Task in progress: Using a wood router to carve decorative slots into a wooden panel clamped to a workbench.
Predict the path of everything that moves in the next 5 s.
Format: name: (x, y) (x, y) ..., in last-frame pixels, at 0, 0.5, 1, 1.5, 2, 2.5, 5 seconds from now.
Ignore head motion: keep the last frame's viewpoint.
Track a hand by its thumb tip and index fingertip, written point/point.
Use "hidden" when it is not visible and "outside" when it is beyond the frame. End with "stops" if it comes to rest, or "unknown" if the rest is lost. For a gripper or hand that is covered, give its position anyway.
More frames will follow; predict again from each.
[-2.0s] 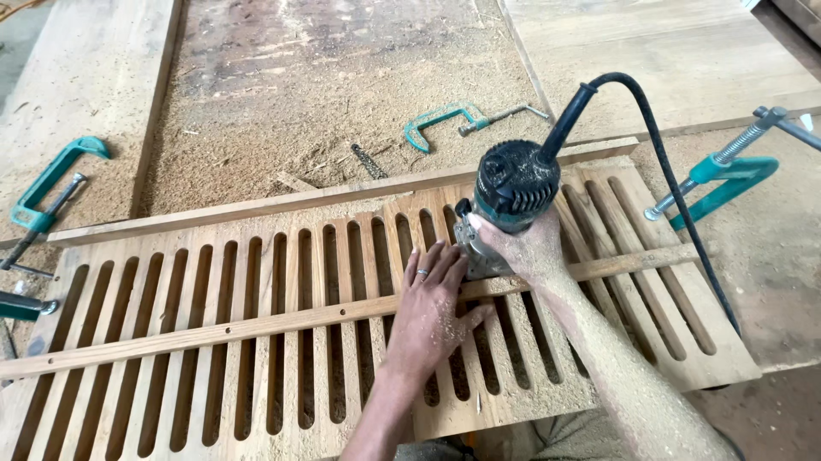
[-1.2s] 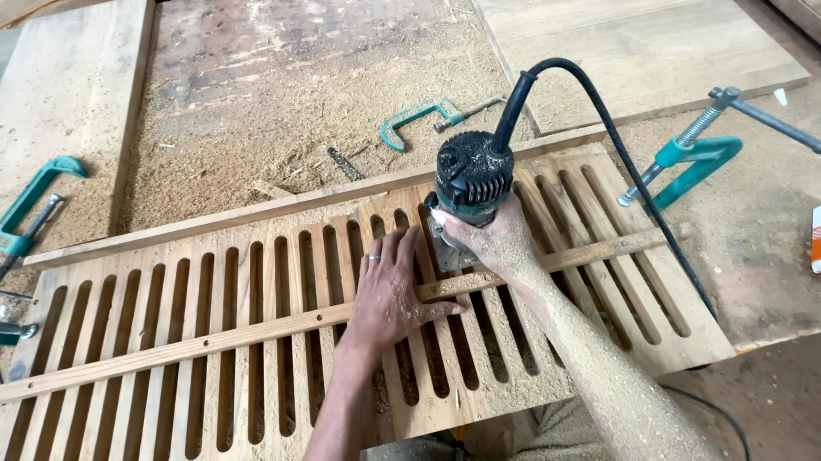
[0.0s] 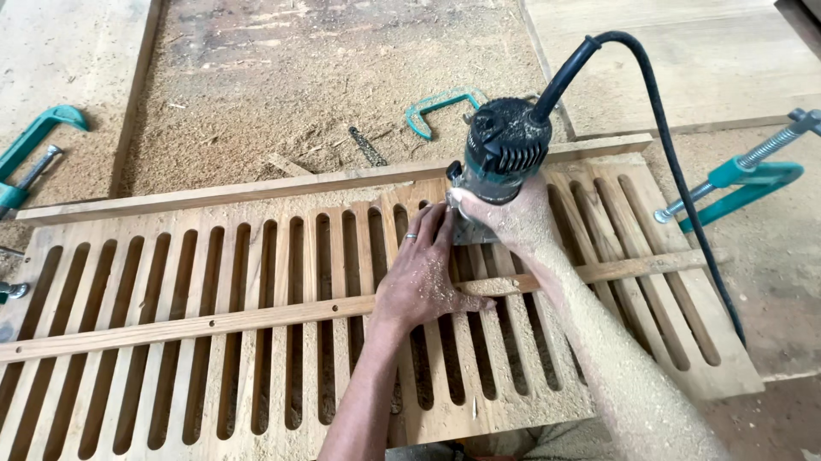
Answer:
teal and black corded trim router: (500, 164) (494, 144) (500, 141) (505, 166) (516, 200) (510, 205) (506, 188)
left hand: (490, 316)/(452, 212) (487, 314)/(450, 211) (486, 313)/(456, 212) (484, 310)/(464, 233) (489, 334)/(470, 261) (481, 318)/(462, 258) (621, 433)/(618, 387)
right hand: (449, 191)/(483, 155) (441, 169)/(475, 135) (447, 151)/(493, 105) (460, 189)/(494, 141) (468, 218)/(505, 178) (466, 224)/(504, 184) (465, 200)/(498, 174)

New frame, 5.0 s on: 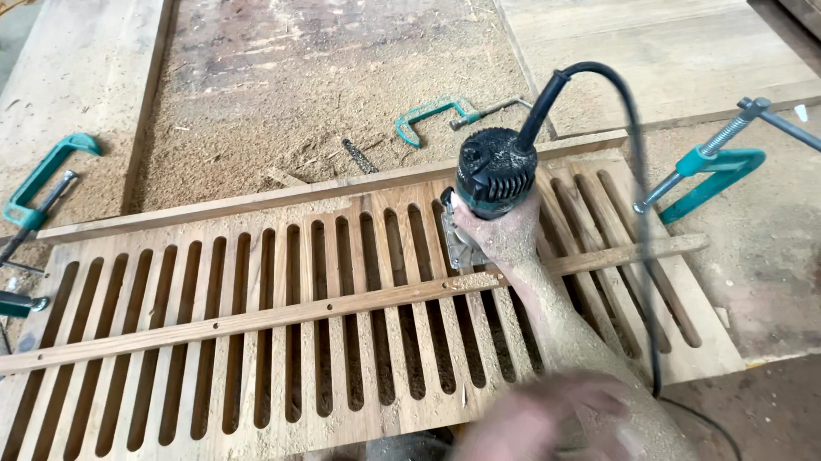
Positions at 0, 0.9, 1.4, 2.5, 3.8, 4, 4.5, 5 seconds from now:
teal and black corded trim router: (491, 190) (495, 196) (479, 157) (493, 173) (473, 144) (468, 140) (465, 143) (446, 150)
left hand: (595, 403)/(596, 365) (464, 281)/(436, 235) (453, 237)/(440, 203) (462, 252)/(451, 215) (462, 237)/(447, 210) (459, 228)/(446, 208) (457, 216)/(450, 210) (437, 229)/(431, 217)
right hand: (454, 202)/(484, 176) (451, 208)/(489, 172) (434, 171)/(479, 130) (444, 192)/(454, 170) (434, 148)/(450, 137) (431, 142)/(445, 131) (416, 151)/(434, 142) (402, 150)/(420, 139)

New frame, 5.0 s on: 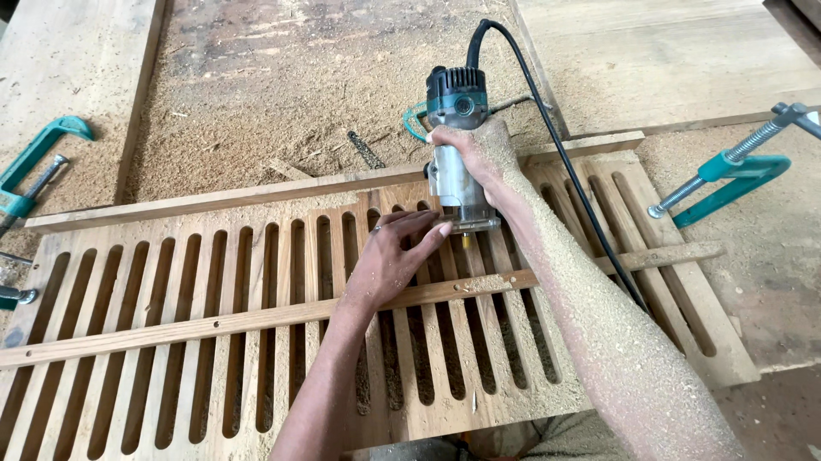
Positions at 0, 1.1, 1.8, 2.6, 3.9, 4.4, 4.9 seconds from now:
teal and black corded trim router: (459, 145) (465, 168) (467, 167) (465, 150) (466, 142) (469, 147) (470, 159)
left hand: (451, 228)/(443, 214) (446, 270)/(428, 226) (444, 263)/(425, 218) (439, 238)/(417, 201) (442, 229)/(424, 192) (448, 232)/(429, 197) (451, 246)/(432, 210)
right hand: (414, 144)/(432, 132) (415, 186)/(441, 157) (418, 187)/(440, 156) (413, 170)/(439, 136) (418, 158)/(437, 130) (422, 165)/(447, 132) (428, 173)/(446, 147)

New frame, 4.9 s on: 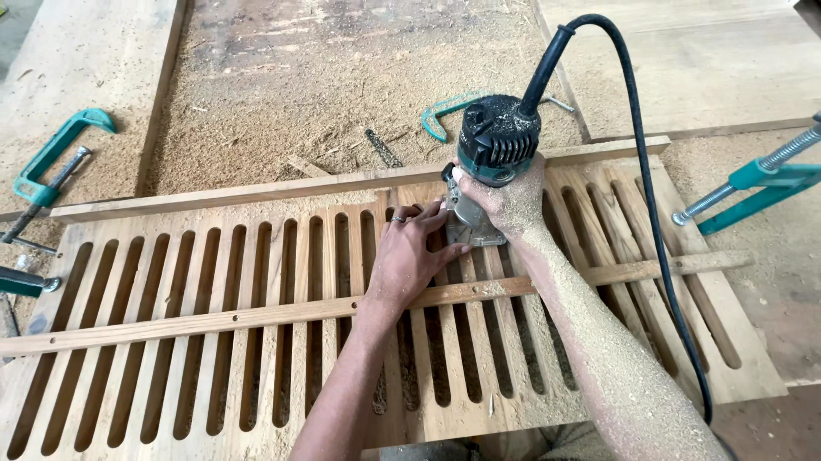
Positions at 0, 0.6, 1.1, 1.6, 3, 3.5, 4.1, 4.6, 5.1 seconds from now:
teal and black corded trim router: (491, 159) (490, 173) (488, 163) (489, 166) (501, 190) (486, 155) (484, 137) (480, 134) (489, 144)
left hand: (471, 246)/(451, 210) (465, 266)/(448, 228) (469, 258)/(450, 197) (475, 264)/(450, 202) (478, 306)/(459, 217) (482, 305)/(443, 212) (460, 231)/(451, 205) (457, 232)/(451, 201) (463, 239)/(447, 206)
right hand: (448, 172)/(467, 146) (441, 189)/(463, 162) (442, 180)/(464, 154) (439, 183)/(464, 151) (449, 206)/(475, 174) (441, 164)/(465, 141) (447, 138)/(465, 127) (448, 136)/(461, 134) (447, 150)/(471, 137)

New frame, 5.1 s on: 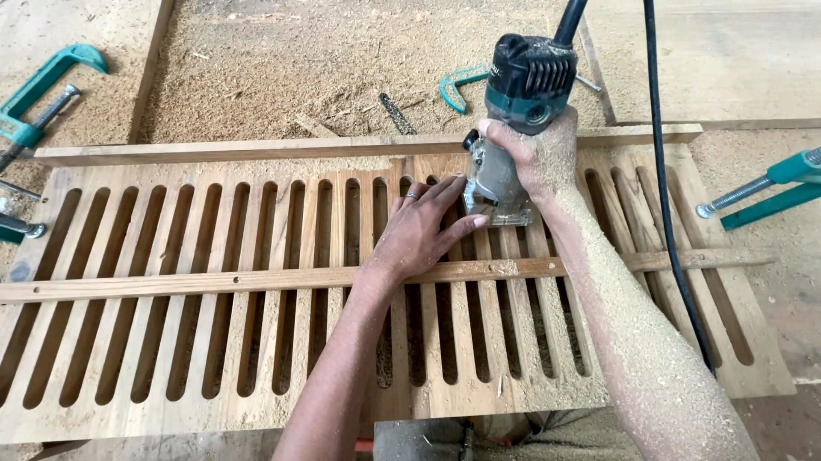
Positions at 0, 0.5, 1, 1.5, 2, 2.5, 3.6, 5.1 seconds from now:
teal and black corded trim router: (520, 118) (525, 138) (525, 138) (526, 149) (531, 168) (532, 175) (526, 185) (517, 128)
left hand: (487, 216)/(469, 180) (485, 230)/(466, 175) (483, 233)/(467, 174) (484, 243)/(469, 184) (490, 257)/(474, 196) (501, 295)/(470, 195) (497, 294)/(467, 203) (487, 293)/(462, 183)
right hand: (474, 120)/(499, 109) (466, 154)/(500, 118) (467, 160)/(505, 123) (464, 171)/(504, 135) (467, 186)/(501, 154) (471, 195)/(500, 160) (462, 232)/(492, 166) (468, 150)/(516, 106)

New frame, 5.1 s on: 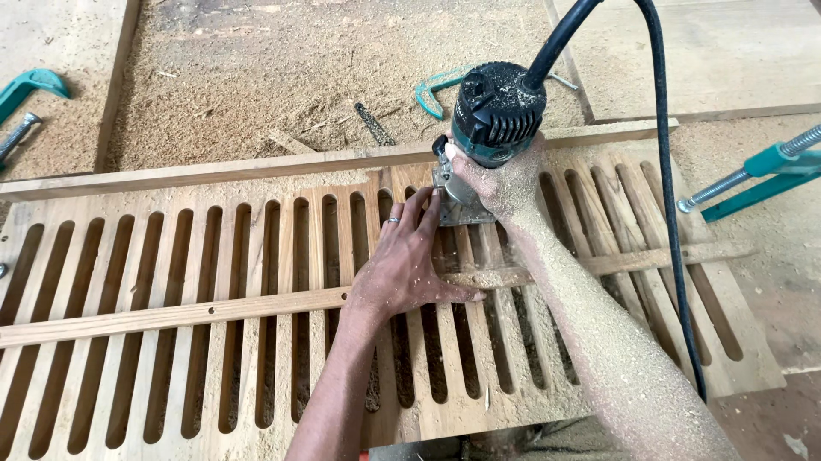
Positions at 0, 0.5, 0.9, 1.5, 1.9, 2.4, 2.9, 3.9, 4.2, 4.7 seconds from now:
teal and black corded trim router: (491, 132) (488, 122) (489, 122) (494, 125) (496, 122) (501, 123) (503, 139) (500, 149) (504, 160) (512, 192)
left hand: (469, 305)/(438, 193) (456, 299)/(435, 195) (477, 306)/(435, 198) (446, 224)/(442, 190) (445, 218)/(438, 186) (456, 219)/(447, 187) (491, 299)/(443, 198) (486, 301)/(445, 208) (493, 299)/(450, 216) (489, 296)/(458, 244)
right hand: (443, 157)/(488, 110) (432, 150)/(473, 106) (443, 160)/(486, 119) (440, 147)/(458, 121) (439, 142)/(463, 111) (440, 146)/(476, 110) (448, 163)/(482, 122) (455, 169)/(490, 128) (447, 184)/(485, 140) (460, 212)/(486, 177)

